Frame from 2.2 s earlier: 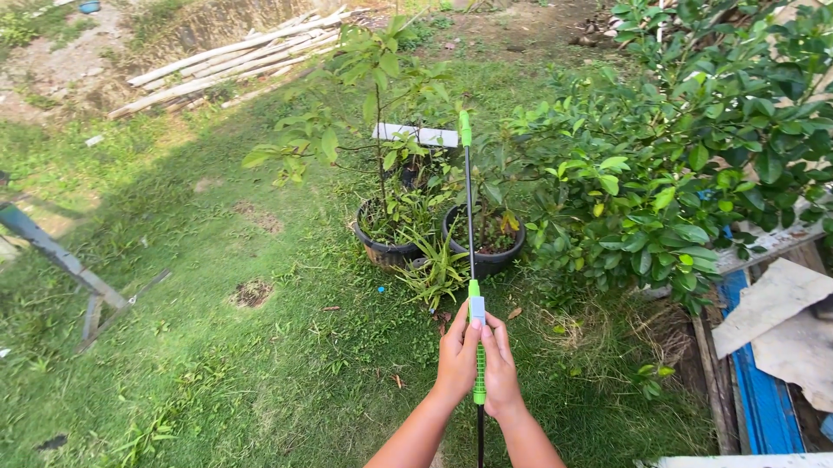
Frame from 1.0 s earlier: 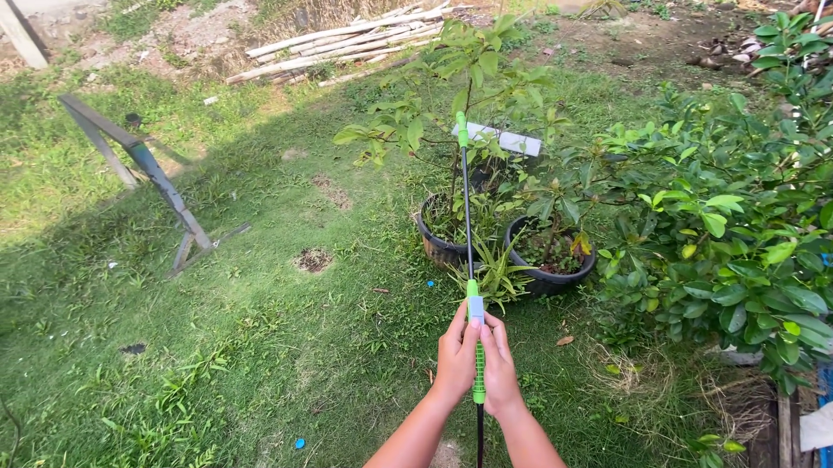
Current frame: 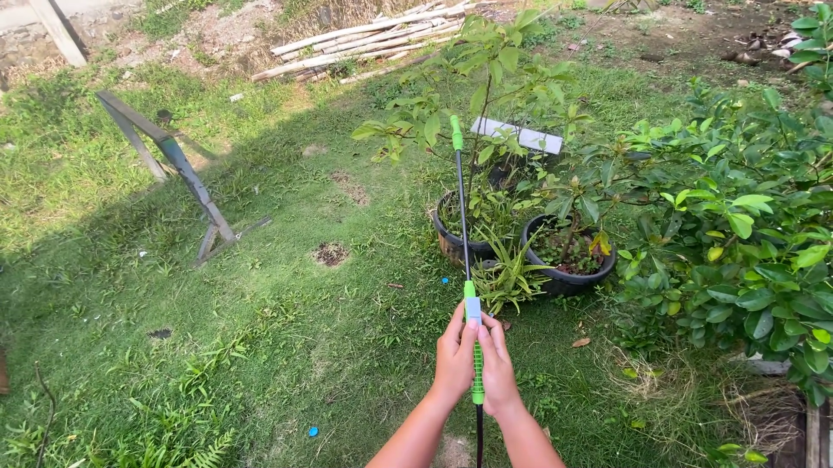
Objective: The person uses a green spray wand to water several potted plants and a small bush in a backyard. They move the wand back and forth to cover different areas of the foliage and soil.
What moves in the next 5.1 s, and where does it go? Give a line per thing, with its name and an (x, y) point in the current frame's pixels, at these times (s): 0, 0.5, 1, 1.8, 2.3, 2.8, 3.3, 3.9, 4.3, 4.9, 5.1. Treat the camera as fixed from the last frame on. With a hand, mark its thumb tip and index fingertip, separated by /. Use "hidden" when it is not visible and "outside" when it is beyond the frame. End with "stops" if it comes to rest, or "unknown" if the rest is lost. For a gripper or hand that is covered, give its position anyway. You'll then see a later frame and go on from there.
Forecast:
green and black spray wand: (469, 272) (479, 276) (479, 279) (470, 277) (466, 275) (458, 276) (450, 282) (454, 287) (459, 290) (451, 291) (451, 292)
left hand: (473, 325)/(471, 298) (482, 330)/(479, 302) (482, 330)/(478, 303) (476, 327)/(472, 300) (473, 325)/(469, 299) (469, 325)/(464, 300) (463, 331)/(458, 306) (466, 333)/(461, 308) (471, 337)/(467, 311) (465, 338)/(461, 313) (464, 339)/(460, 314)
right hand: (482, 331)/(471, 316) (490, 335)/(478, 322) (489, 336)/(479, 322) (484, 332)/(472, 322) (480, 330)/(469, 319) (475, 330)/(463, 318) (468, 336)/(457, 324) (471, 339)/(460, 329) (475, 342)/(463, 330) (469, 344)/(457, 333) (468, 345)/(456, 334)

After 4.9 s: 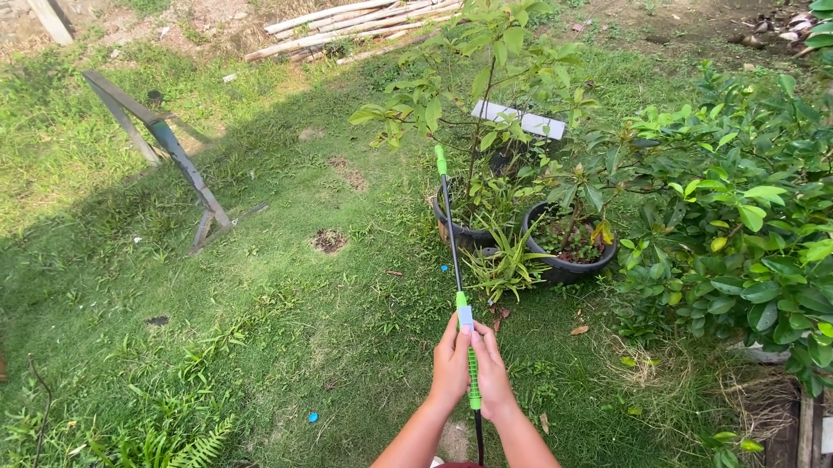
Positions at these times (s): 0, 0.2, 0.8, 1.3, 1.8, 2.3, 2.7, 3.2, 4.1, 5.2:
green and black spray wand: (458, 282) (458, 284) (475, 287) (484, 288) (501, 295) (509, 298) (513, 298) (528, 299) (513, 292) (528, 295)
left hand: (472, 331)/(468, 305) (472, 331)/(467, 306) (486, 336)/(482, 309) (494, 338)/(490, 310) (509, 346)/(507, 319) (513, 349)/(511, 321) (515, 348)/(514, 321) (526, 350)/(526, 324) (515, 344)/(514, 317) (524, 347)/(522, 321)
right hand: (476, 337)/(463, 325) (474, 337)/(463, 326) (489, 341)/(477, 331) (498, 343)/(484, 331) (512, 352)/(498, 340) (516, 354)/(503, 341) (519, 355)/(507, 342) (531, 358)/(518, 343) (520, 350)/(508, 337) (529, 356)/(520, 340)

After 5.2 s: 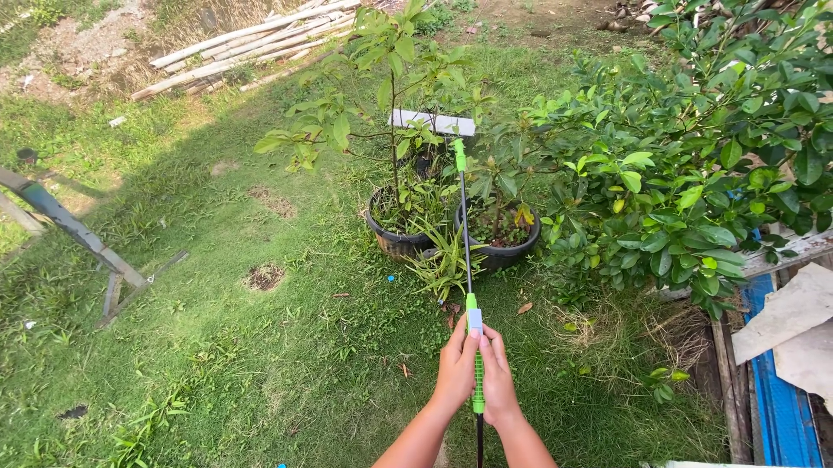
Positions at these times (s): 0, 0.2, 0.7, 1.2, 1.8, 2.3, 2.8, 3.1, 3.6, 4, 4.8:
green and black spray wand: (470, 283) (470, 284) (471, 286) (461, 287) (452, 284) (444, 278) (456, 281) (477, 288) (512, 296) (529, 301) (547, 306)
left hand: (476, 333)/(470, 308) (477, 334)/(471, 309) (480, 336)/(474, 311) (472, 338)/(465, 313) (462, 336)/(455, 312) (457, 329)/(450, 306) (465, 333)/(459, 309) (481, 339)/(477, 316) (508, 346)/(507, 322) (522, 352)/(521, 329) (535, 357)/(535, 334)
right hand: (483, 340)/(472, 327) (485, 340)/(473, 327) (485, 342)/(472, 329) (476, 343)/(463, 331) (469, 340)/(456, 329) (462, 333)/(450, 322) (471, 337)/(459, 326) (487, 346)/(477, 333) (514, 355)/(505, 341) (529, 361)/(519, 346) (542, 367)/(533, 350)

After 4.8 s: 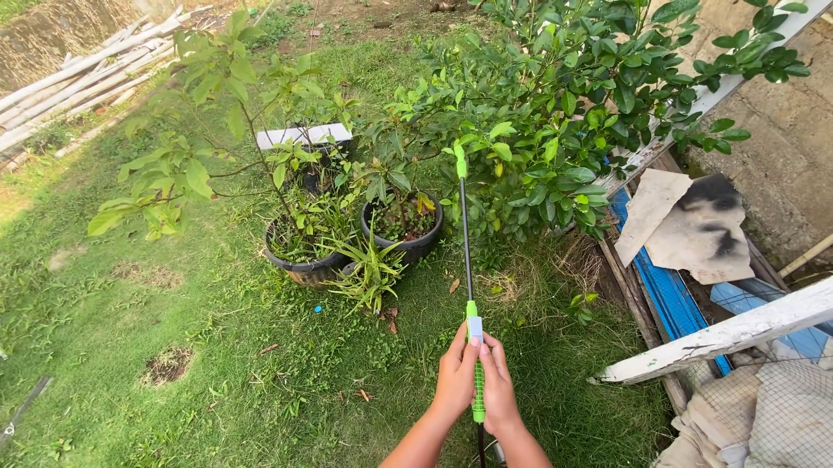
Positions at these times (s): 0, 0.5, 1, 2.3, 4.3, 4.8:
green and black spray wand: (470, 290) (478, 288) (494, 282) (501, 283) (547, 306) (558, 312)
left hand: (476, 342)/(469, 319) (483, 338)/(479, 315) (499, 334)/(493, 309) (508, 329)/(501, 309) (542, 354)/(540, 334) (552, 360)/(548, 340)
right hand: (485, 347)/(472, 335) (492, 346)/(480, 333) (506, 340)/(493, 328) unknown

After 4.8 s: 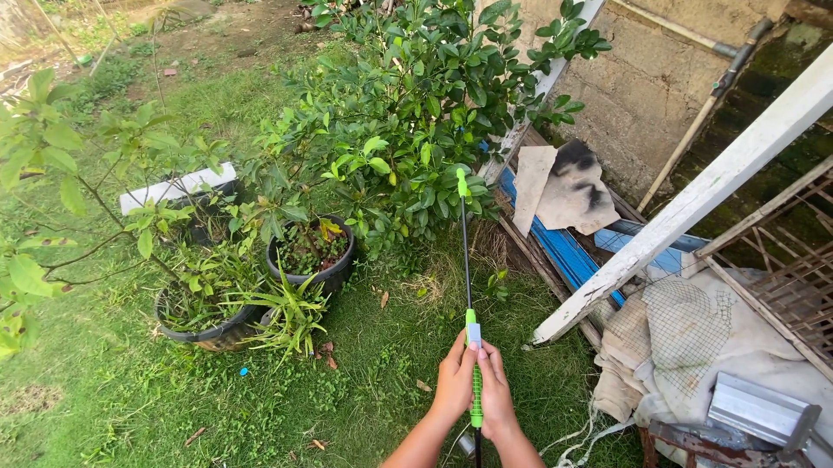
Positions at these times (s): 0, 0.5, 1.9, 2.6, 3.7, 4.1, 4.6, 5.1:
green and black spray wand: (469, 300) (479, 300) (462, 297) (458, 293) (428, 279) (421, 284) (422, 286) (413, 289)
left hand: (473, 346)/(468, 328) (482, 347)/(477, 328) (466, 346)/(462, 325) (465, 345)/(459, 322) (439, 333)/(431, 308) (433, 336)/(425, 313) (434, 337)/(427, 314) (426, 340)/(418, 317)

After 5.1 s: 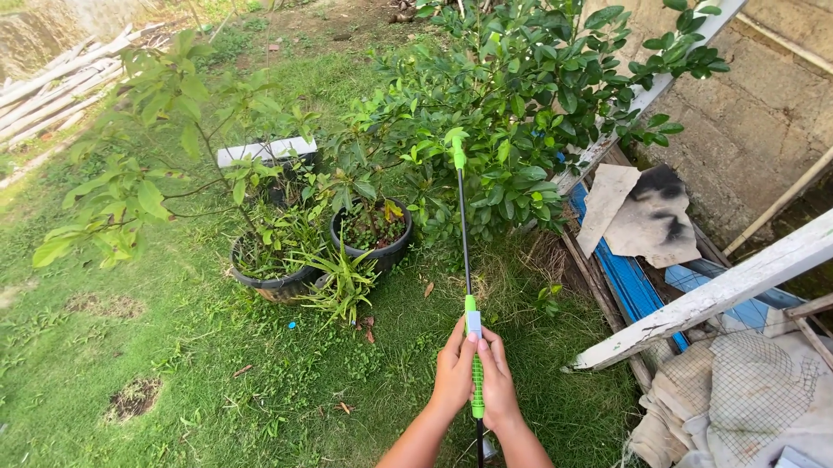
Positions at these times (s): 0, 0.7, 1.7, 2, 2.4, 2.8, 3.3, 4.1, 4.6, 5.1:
green and black spray wand: (469, 285) (442, 287) (455, 282) (476, 281) (495, 281) (517, 281) (542, 289) (582, 307) (593, 311) (578, 301)
left hand: (473, 337)/(469, 313) (450, 341)/(443, 316) (461, 336)/(455, 311) (480, 337)/(476, 310) (497, 337)/(494, 311) (515, 338)/(512, 310) (537, 345)/(533, 317) (570, 364)/(568, 334) (580, 368)/(578, 338) (568, 358)/(566, 330)
right hand: (484, 343)/(473, 328) (460, 345)/(449, 332) (473, 341)/(461, 328) (491, 343)/(479, 329) (507, 346)/(496, 329) (524, 346)/(513, 329) (544, 355)/(535, 337) (577, 374)/(568, 353) (585, 379)/(577, 357) (575, 367)/(564, 349)

